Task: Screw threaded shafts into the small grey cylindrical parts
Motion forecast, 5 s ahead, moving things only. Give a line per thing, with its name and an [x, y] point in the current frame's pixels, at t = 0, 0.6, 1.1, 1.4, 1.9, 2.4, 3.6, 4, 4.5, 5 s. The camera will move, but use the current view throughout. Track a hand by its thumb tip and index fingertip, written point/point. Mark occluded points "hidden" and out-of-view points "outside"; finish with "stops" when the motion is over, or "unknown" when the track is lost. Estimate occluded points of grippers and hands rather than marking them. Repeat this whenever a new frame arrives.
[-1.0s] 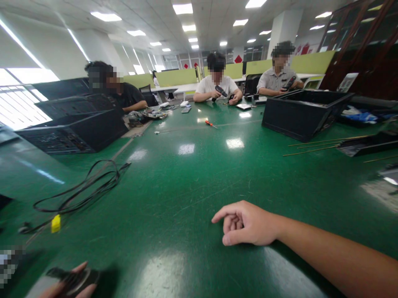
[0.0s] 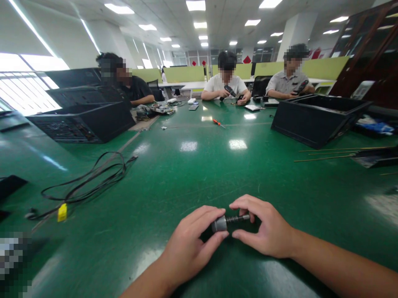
right hand: [236, 236]/[230, 210] [235, 235]/[229, 219] [234, 236]/[229, 221] [235, 233]/[230, 223] [237, 232]/[231, 225] [237, 231]/[232, 225] stops

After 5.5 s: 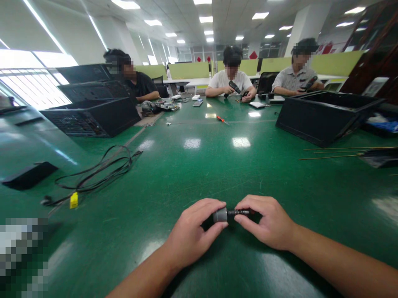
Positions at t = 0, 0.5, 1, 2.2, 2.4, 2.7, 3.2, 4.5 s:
grey cylindrical part with shaft: [221, 215] [220, 215] [219, 214] [217, 213] [216, 212] [216, 211] [215, 210] [213, 209]
dark metal coil spring: [240, 212] [241, 211] [241, 210] [243, 208] [244, 208] [244, 207] [246, 207] [246, 205]
left hand: [223, 224]/[228, 208] [222, 223]/[227, 207] [221, 223]/[225, 207] [220, 221]/[224, 205] [219, 220]/[224, 204] [219, 219]/[222, 204] stops
right hand: [238, 219]/[235, 216] [238, 218]/[236, 215] [239, 217]/[237, 214] [239, 215]/[239, 213] [240, 214]/[238, 213] [241, 213]/[239, 211] [241, 212]/[238, 210] [242, 210]/[241, 209]

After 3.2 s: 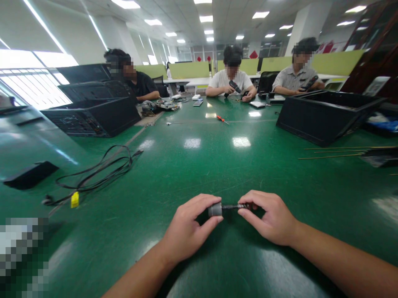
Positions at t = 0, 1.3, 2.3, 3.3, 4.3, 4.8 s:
grey cylindrical part with shaft: [216, 209] [214, 208] [182, 187] [57, 282] hidden hidden
left hand: [219, 217]/[223, 203] [218, 217]/[221, 202] [184, 190]/[182, 175] [194, 250]/[204, 219] unknown
right hand: [242, 211]/[239, 209] [243, 210]/[242, 208] [245, 206]/[248, 207] [234, 214]/[233, 211] [237, 225]/[228, 212] [237, 225]/[227, 213]

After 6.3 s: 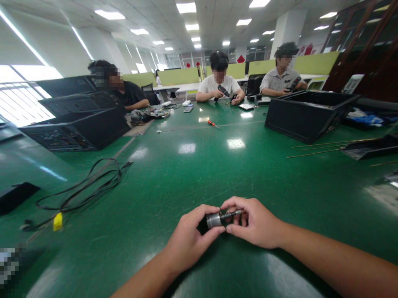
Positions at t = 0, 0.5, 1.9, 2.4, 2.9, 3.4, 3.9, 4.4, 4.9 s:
right hand: [228, 231]/[221, 216] [229, 230]/[224, 224] [229, 229]/[224, 225] [229, 228]/[225, 224] [229, 228]/[225, 224] [230, 228]/[226, 223] [230, 226]/[226, 222] stops

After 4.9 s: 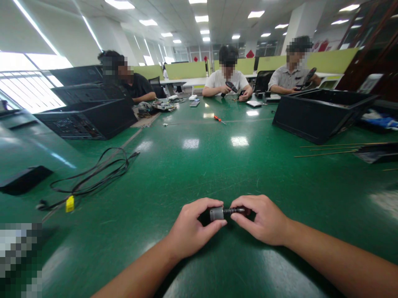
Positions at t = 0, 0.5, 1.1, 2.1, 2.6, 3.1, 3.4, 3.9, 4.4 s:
grey cylindrical part with shaft: [217, 214] [217, 213] [217, 214] [215, 212] [214, 211] [213, 211] [213, 210] [212, 209] [210, 209]
dark metal coil spring: [234, 210] [235, 210] [235, 210] [236, 207] [237, 207] [238, 205] [239, 204] stops
right hand: [235, 217]/[231, 215] [235, 217]/[232, 214] [236, 216]/[233, 214] [236, 214]/[234, 212] [236, 213]/[235, 212] [236, 211]/[235, 211] stops

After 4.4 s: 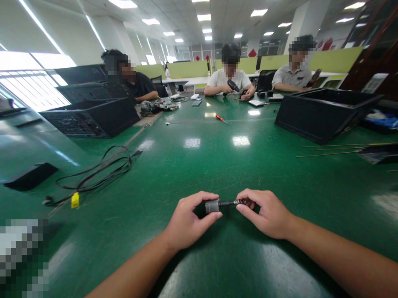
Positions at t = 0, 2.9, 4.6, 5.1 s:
grey cylindrical part with shaft: [212, 206] [47, 296] [47, 296] hidden
dark metal coil spring: [243, 202] [238, 210] hidden hidden
left hand: [220, 214]/[218, 200] [190, 256]/[186, 227] unknown
right hand: [239, 207]/[237, 206] [233, 217]/[230, 213] [232, 211]/[225, 203] [232, 212]/[226, 204]

